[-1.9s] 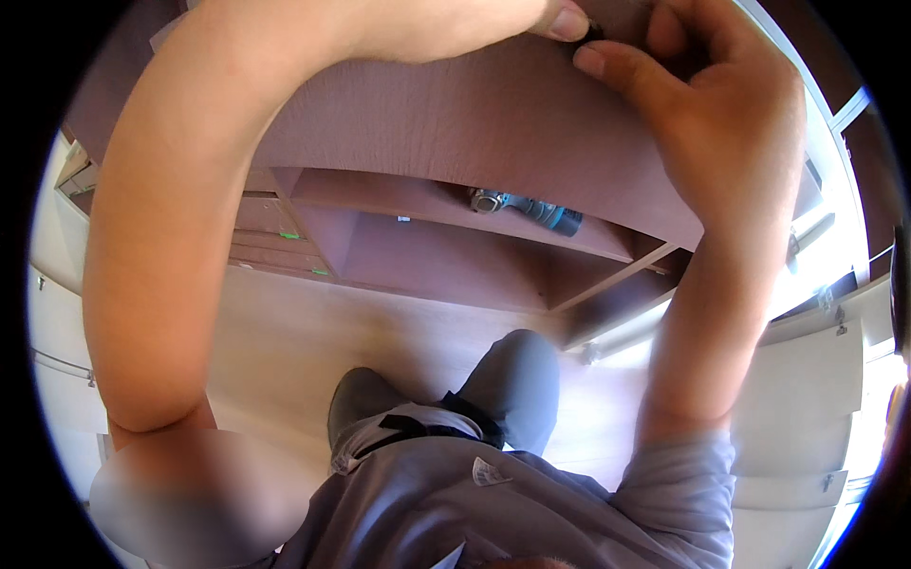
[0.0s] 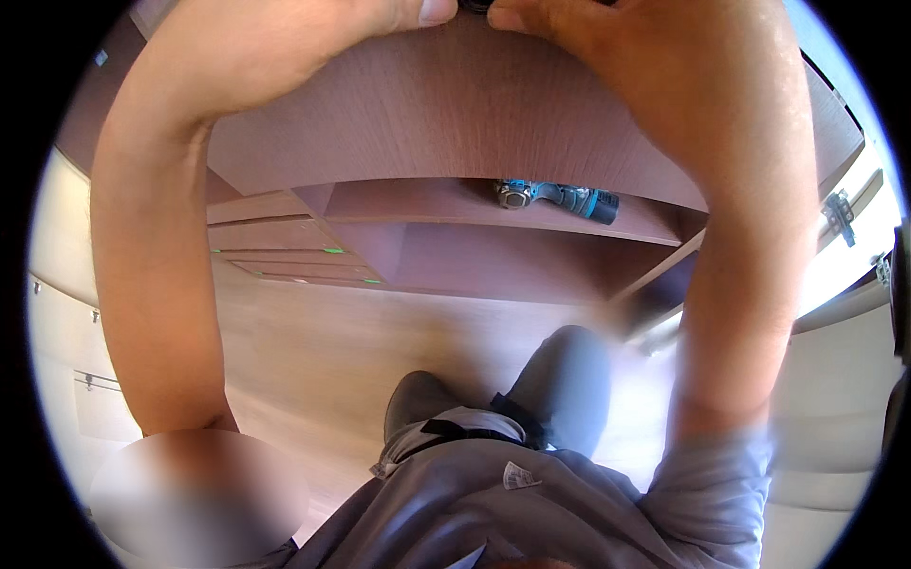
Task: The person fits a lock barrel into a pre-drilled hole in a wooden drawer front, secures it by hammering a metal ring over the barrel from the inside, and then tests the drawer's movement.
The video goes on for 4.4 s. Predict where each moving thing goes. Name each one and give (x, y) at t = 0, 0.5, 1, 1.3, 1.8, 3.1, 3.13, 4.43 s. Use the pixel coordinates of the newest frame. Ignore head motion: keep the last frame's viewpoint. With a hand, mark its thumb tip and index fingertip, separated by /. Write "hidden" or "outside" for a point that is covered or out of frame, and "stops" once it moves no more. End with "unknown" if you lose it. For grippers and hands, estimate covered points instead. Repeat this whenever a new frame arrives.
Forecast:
small dark metal lock ring: (474, 4) (485, 3) outside hidden hidden hidden hidden hidden
wide wooden drawer: (477, 107) (477, 107) (477, 107) (529, 104) (597, 89) (558, 102) (569, 103) (506, 73)
left hand: (483, 27)/outside (493, 15)/outside (523, 32)/outside (451, 25)/outside (496, 41)/outside (465, 46)/outside (466, 48)/(476, 0) outside
right hand: (540, 28)/(598, 12) (534, 28)/(592, 11) (531, 7)/outside (538, 16)/outside (621, 34)/outside unknown

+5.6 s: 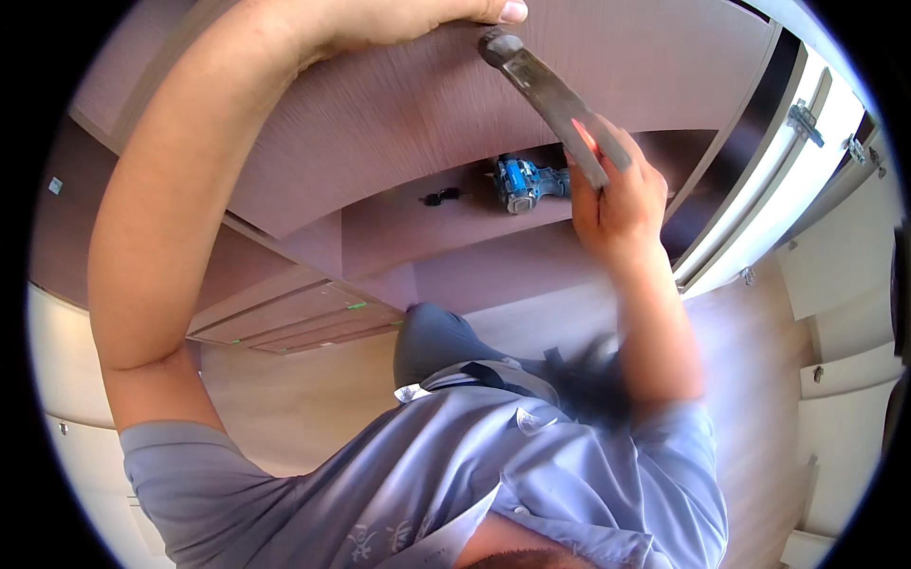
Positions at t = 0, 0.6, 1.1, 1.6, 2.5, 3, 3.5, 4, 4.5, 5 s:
claw hammer with red and black handle: (562, 117) (557, 108) (584, 91) (593, 100) (596, 103) (603, 89) (601, 100) (583, 78) (614, 78) (638, 80)
small dark metal lock ring: hidden (490, 11) (493, 13) (498, 15) (502, 18) (503, 12) (500, 10) (457, 2) (495, 11) (497, 7)
wide wooden drawer: (470, 92) (470, 86) (469, 84) (469, 86) (482, 95) (473, 93) (464, 93) (423, 95) (456, 91) (456, 87)
left hand: (527, 15)/(504, 4) (515, 7)/outside (506, 7)/(506, 4) (512, 8)/(507, 1) (526, 25)/(520, 2) (517, 23)/outside (507, 10)/outside (435, 63)/(491, 40) (499, 18)/outside outside
right hand: (576, 148)/(578, 114) (567, 144)/(567, 106) (588, 140)/(595, 104) (589, 144)/(594, 106) (588, 149)/(595, 114) (585, 144)/(595, 109) (586, 153)/(592, 124) (571, 139)/(578, 97) (594, 140)/(608, 99) (610, 139)/(624, 100)

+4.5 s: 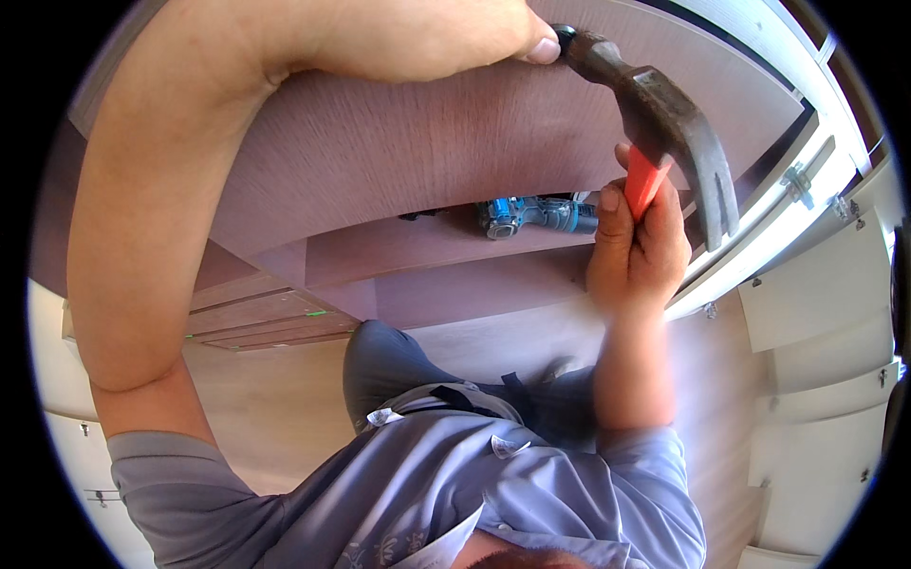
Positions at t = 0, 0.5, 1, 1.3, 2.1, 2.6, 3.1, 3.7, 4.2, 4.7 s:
claw hammer with red and black handle: (655, 139) (680, 150) (689, 153) (715, 142) (659, 62) (651, 56) (652, 45) (657, 108) (644, 109) (668, 155)
left hand: (573, 54)/(563, 16) (578, 26)/(566, 12) (568, 58)/(561, 12) (555, 57)/(559, 10) (554, 50)/(542, 5) (552, 35)/(537, 3) (555, 39)/(539, 5) (567, 44)/(555, 9) (561, 31)/(554, 8) (559, 51)/(561, 13)
right hand: (608, 191)/(631, 151) (626, 194)/(647, 155) (628, 195)/(645, 161) (637, 184)/(641, 153) (576, 50)/(582, 56) (573, 47)/(572, 54) (576, 37)/(570, 46) (572, 79)/(580, 46) (553, 81)/(567, 42) (603, 134)/(597, 123)

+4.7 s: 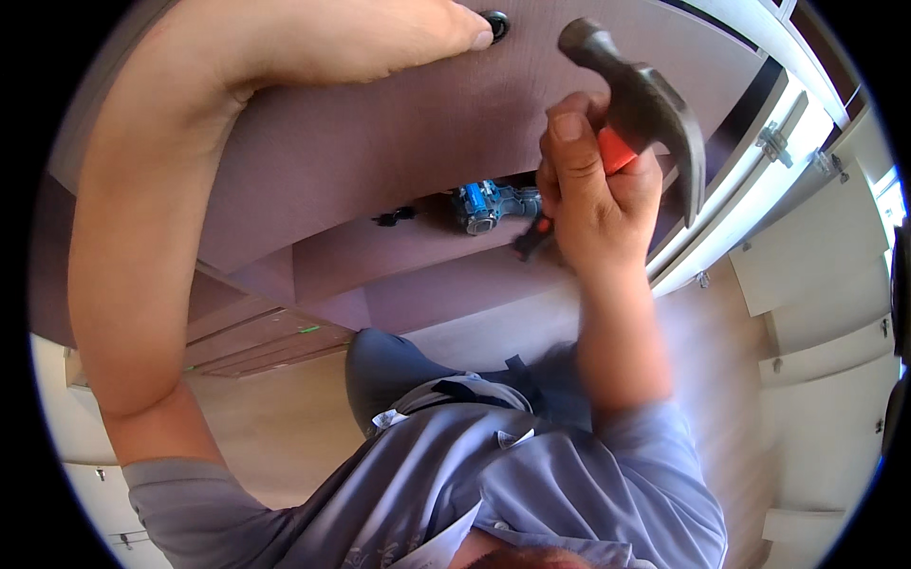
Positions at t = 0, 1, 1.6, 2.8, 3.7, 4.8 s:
claw hammer with red and black handle: (626, 128) (644, 112) (629, 209) (605, 203) (547, 253) (452, 322)
small dark metal lock ring: (494, 26) (485, 27) (472, 23) (484, 43) (482, 302) hidden
wide wooden drawer: (455, 114) (453, 114) (449, 111) (458, 103) (418, 113) (418, 113)
left hand: (497, 41)/(497, 1) (496, 43)/(492, 4) (494, 43)/(481, 4) (432, 46)/(502, 23) (466, 318)/(475, 322) (415, 323)/(422, 316)
right hand: (555, 117)/(549, 107) (559, 111)/(563, 101) (571, 213)/(572, 202) (551, 206)/(557, 196) (514, 284)/(496, 300) (447, 338)/(451, 307)

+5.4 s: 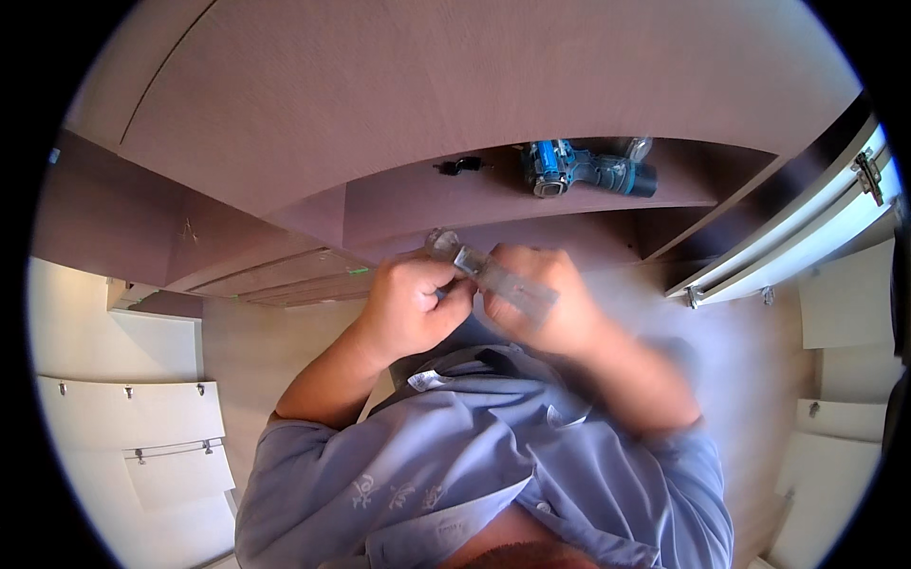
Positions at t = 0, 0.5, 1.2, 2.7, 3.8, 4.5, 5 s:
claw hammer with red and black handle: (495, 279) (551, 236) (559, 261) (576, 274) (587, 270) (583, 254) (565, 262)
small dark metal lock ring: hidden (500, 274) (499, 294) (505, 290) (513, 287) (506, 290) (506, 299)
left hand: (464, 288)/(464, 283) (485, 303)/(488, 264) (496, 312)/(487, 273) (486, 310)/(492, 269) (504, 310)/(506, 289) (472, 273)/(512, 291) (487, 287)/(517, 299)
right hand: (486, 302)/(491, 283) (520, 248)/(509, 276) (509, 291)/(500, 284) (512, 291)/(511, 270) (525, 282)/(519, 273) (525, 280)/(514, 265) (525, 293)/(516, 282)

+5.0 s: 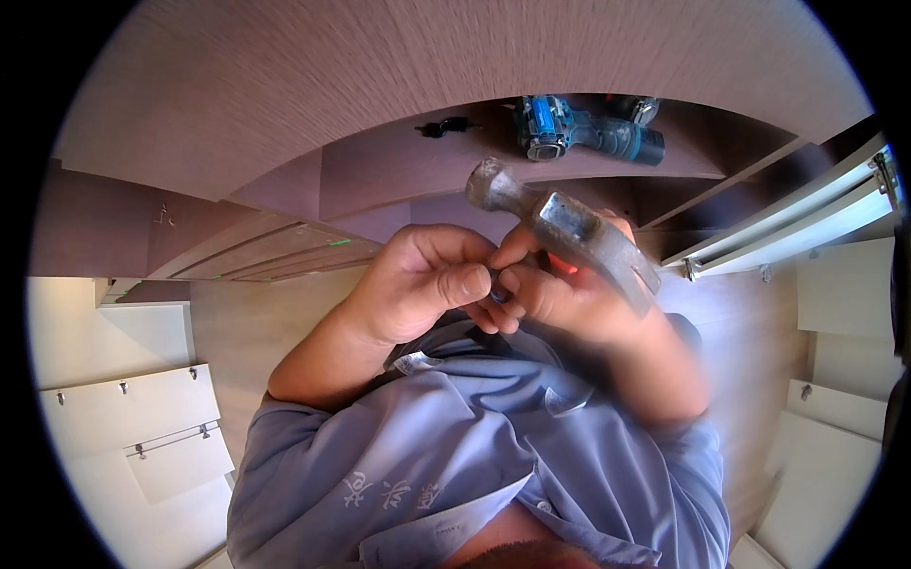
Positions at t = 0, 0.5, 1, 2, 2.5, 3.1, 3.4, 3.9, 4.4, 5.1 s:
claw hammer with red and black handle: (567, 242) (592, 234) (674, 211) (674, 214) (670, 216) (725, 123) (782, 46) (778, 105) (720, 45) (712, 42)
small dark metal lock ring: (497, 284) (483, 276) outside hidden hidden hidden hidden hidden hidden hidden
left hand: (474, 272)/(509, 282) (456, 276)/(491, 258) unknown
right hand: (519, 278)/(508, 265) (537, 267)/(520, 245) (603, 218)/(585, 206) (597, 215)/(587, 203) (596, 215)/(583, 203) (636, 119)/(618, 103) (686, 8)/outside (640, 63)/(629, 48) (599, 38)/(588, 26) (594, 27)/(603, 14)

